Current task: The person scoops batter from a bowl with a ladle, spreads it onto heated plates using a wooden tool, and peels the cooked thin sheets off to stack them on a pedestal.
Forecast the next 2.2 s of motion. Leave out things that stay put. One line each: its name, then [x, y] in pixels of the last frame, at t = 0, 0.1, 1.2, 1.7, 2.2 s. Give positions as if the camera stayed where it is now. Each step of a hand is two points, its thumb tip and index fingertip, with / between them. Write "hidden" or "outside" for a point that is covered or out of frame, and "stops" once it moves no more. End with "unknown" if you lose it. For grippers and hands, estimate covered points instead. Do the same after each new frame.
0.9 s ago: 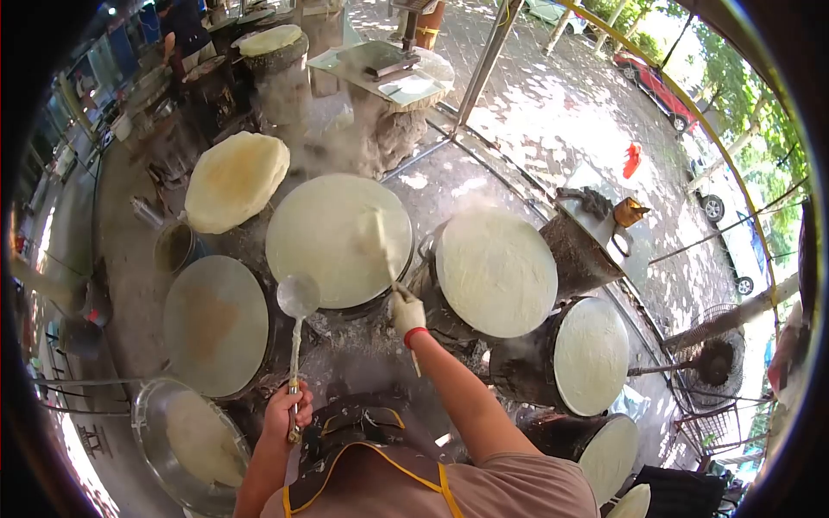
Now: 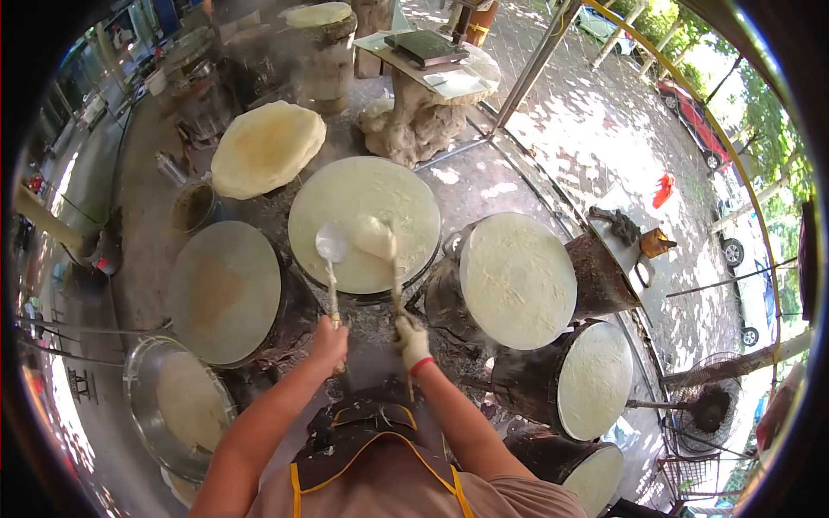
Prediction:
metal ladle: [332, 282] [335, 281] [221, 275] [188, 267] [167, 280]
long wooden batter spreader: [396, 290] [374, 293] [279, 291] [250, 294] [222, 285]
left hand: [343, 326]/[339, 325] [344, 315]/[342, 316] [228, 320]/[224, 314] [185, 315]/[182, 302] [163, 333]/[158, 307]
right hand: [402, 315]/[400, 308] [385, 314]/[382, 307] [291, 321]/[293, 307] [247, 313]/[256, 305] [228, 302]/[232, 296]

